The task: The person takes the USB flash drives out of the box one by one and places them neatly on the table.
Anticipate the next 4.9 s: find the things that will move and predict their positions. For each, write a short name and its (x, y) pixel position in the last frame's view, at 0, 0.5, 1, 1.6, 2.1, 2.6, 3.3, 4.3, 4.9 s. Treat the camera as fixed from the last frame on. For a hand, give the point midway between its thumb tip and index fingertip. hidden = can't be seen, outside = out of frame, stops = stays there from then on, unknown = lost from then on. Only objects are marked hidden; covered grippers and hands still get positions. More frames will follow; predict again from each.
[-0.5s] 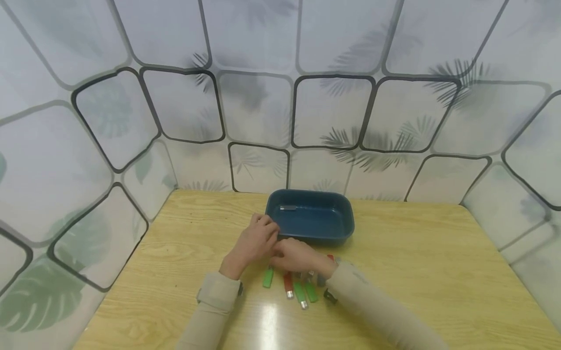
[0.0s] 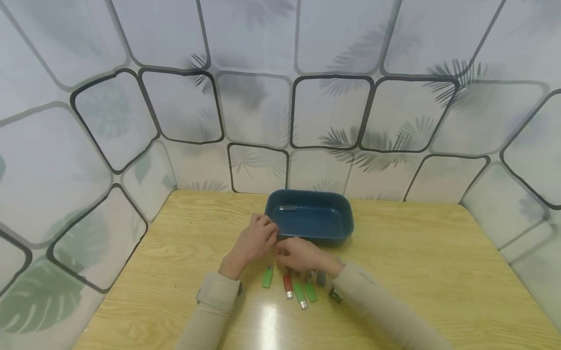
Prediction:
right hand: (276, 260) (284, 238) (295, 220) (293, 209) (289, 213) (289, 216) (286, 215) (287, 216) (292, 220)

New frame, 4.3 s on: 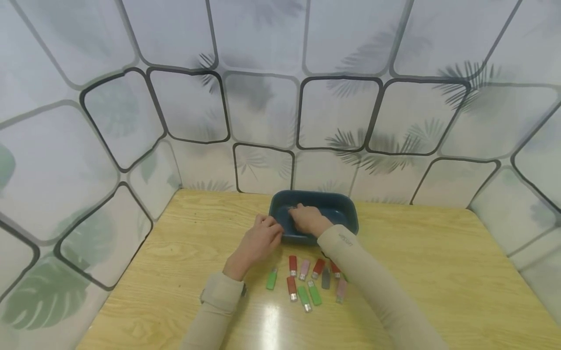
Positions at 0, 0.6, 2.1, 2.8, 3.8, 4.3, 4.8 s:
gray USB flash drive: (293, 209) (293, 210) (298, 210) (288, 238) (267, 279) (264, 283) (259, 282)
right hand: (292, 218) (296, 222) (301, 208) (293, 233) (269, 271) stops

